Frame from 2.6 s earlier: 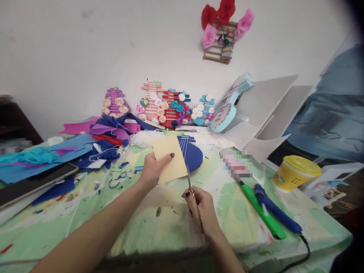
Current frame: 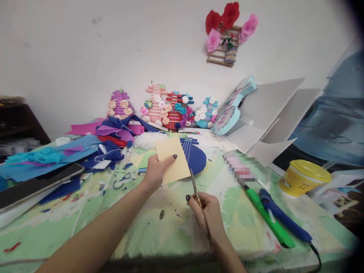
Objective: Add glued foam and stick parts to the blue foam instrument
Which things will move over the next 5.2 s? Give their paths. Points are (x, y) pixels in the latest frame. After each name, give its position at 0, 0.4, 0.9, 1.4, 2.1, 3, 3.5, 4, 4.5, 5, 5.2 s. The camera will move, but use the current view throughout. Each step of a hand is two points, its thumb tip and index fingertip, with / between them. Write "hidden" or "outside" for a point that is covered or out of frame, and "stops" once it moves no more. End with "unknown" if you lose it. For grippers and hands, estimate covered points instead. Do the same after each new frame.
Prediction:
pale yellow paper sheet: (173, 159) (175, 162) (177, 165) (177, 164) (180, 168) (184, 172) (183, 173) (183, 172) (186, 177) stops
left hand: (178, 156)/(176, 155) (180, 159)/(179, 158) (182, 161)/(181, 160) (182, 160)/(181, 160) (186, 163)/(184, 163) (190, 169)/(188, 168) (189, 168)/(187, 168) (189, 168)/(187, 168) (192, 173)/(191, 173) stops
right hand: (188, 197)/(195, 209) (188, 200)/(193, 209) (189, 195)/(197, 209) (188, 197)/(192, 206) (189, 195)/(194, 206) (191, 197)/(195, 203) (191, 197)/(196, 204) (190, 197)/(196, 204) (189, 199)/(193, 199) stops

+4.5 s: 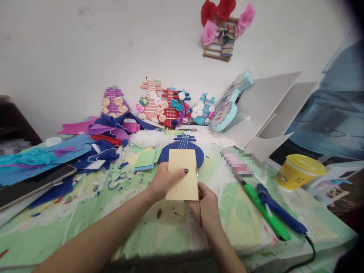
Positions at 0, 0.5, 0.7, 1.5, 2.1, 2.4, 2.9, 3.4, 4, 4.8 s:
pale yellow paper sheet: (183, 174) (183, 176) (183, 176) (184, 177) (185, 179) (185, 179) (185, 179) (187, 183) (187, 184) (167, 160)
gold-handled scissors: (198, 193) (199, 193) (199, 194) (200, 193) (201, 193) (201, 194) (201, 191) (203, 192) (203, 193) (204, 188)
left hand: (189, 171)/(188, 170) (190, 172)/(188, 172) (190, 172)/(188, 172) (191, 173)/(190, 173) (192, 175)/(190, 174) (192, 175)/(190, 175) (192, 174)/(189, 174) (194, 179)/(193, 178) (195, 181)/(194, 179) (169, 151)/(170, 159)
right hand: (186, 197)/(190, 197) (189, 196)/(192, 198) (191, 195)/(191, 197) (192, 194)/(192, 196) (192, 192)/(191, 192) (194, 195)/(191, 194) (191, 195)/(194, 198) (195, 191)/(194, 194) (198, 191)/(195, 195) (198, 186)/(198, 187)

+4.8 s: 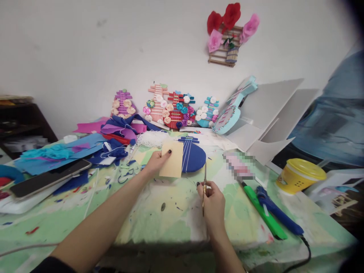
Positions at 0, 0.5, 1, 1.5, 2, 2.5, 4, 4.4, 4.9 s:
pale yellow paper sheet: (172, 159) (172, 160) (173, 170) (176, 171) (179, 173) (181, 173) (182, 183) (179, 170) (174, 160)
gold-handled scissors: (205, 186) (210, 180) (217, 178) (212, 179) (209, 179) (209, 180) (206, 180) (207, 181) (200, 188)
left hand: (173, 151)/(174, 158) (165, 147)/(173, 157) (176, 158)/(175, 164) (178, 174)/(179, 169) (176, 168)/(175, 169) (177, 179)/(179, 174) (180, 179)/(175, 180) (177, 167)/(175, 165) (168, 156)/(168, 156)
right hand: (199, 184)/(199, 185) (205, 185)/(213, 174) (210, 183)/(222, 174) (205, 185)/(212, 175) (202, 185)/(207, 179) (201, 185)/(207, 179) (201, 187)/(204, 178) (201, 181)/(203, 181) (193, 188)/(194, 190)

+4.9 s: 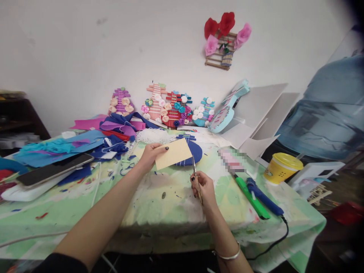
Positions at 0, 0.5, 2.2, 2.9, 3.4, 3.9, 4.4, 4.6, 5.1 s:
pale yellow paper sheet: (173, 153) (177, 160) hidden (152, 148) (149, 151) (152, 149) (150, 138) (154, 126) (187, 156)
gold-handled scissors: (197, 179) (206, 176) (209, 178) (207, 182) (210, 179) (210, 180) (214, 180) (216, 183) (216, 183)
left hand: (169, 149)/(168, 150) (174, 154)/(172, 155) (158, 156)/(156, 151) (159, 157)/(156, 156) (137, 150)/(141, 146) (151, 156)/(144, 155) (151, 138)/(147, 142) (150, 131)/(151, 136) (182, 162)/(183, 161)
right hand: (191, 176)/(191, 179) (211, 175)/(207, 176) (219, 144)/(223, 138) (199, 170)/(198, 161) (211, 168)/(208, 159) (205, 168)/(206, 159) (205, 165)/(207, 156) (207, 158)/(207, 154) (197, 163)/(194, 157)

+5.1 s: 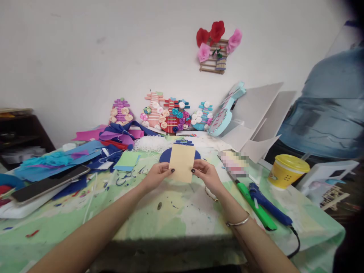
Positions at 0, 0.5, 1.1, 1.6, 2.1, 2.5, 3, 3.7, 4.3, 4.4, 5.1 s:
pale yellow paper sheet: (182, 163) (181, 178) (185, 175) (183, 176) stops
blue foam instrument with white strings: (169, 156) (169, 156) (180, 156) (172, 148) stops
left hand: (177, 169)/(179, 168) (175, 184)/(177, 181) (165, 158)/(164, 160) (161, 155)/(160, 151) (180, 180)/(179, 171) (178, 182)/(178, 187) (178, 185)/(179, 187) (176, 183)/(177, 186) (178, 183)/(181, 186) stops
right hand: (193, 169)/(190, 163) (190, 175)/(190, 175) (191, 178)/(189, 177) (192, 176)/(186, 172) (191, 183)/(187, 179) (188, 184)/(185, 179) (190, 183)/(185, 186) (190, 183)/(183, 185) (187, 184)/(186, 185) (188, 184)/(187, 186) (190, 184)/(189, 186)

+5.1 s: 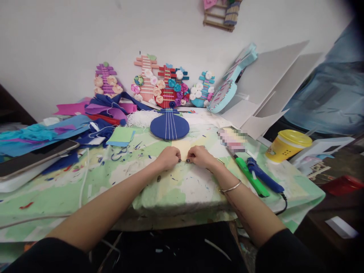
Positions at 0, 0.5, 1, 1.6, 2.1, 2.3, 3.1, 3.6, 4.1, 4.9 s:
left hand: (177, 159)/(180, 161) (174, 160)/(174, 161) (173, 157)/(175, 161) (173, 156)/(173, 160) (173, 159)/(176, 161) stops

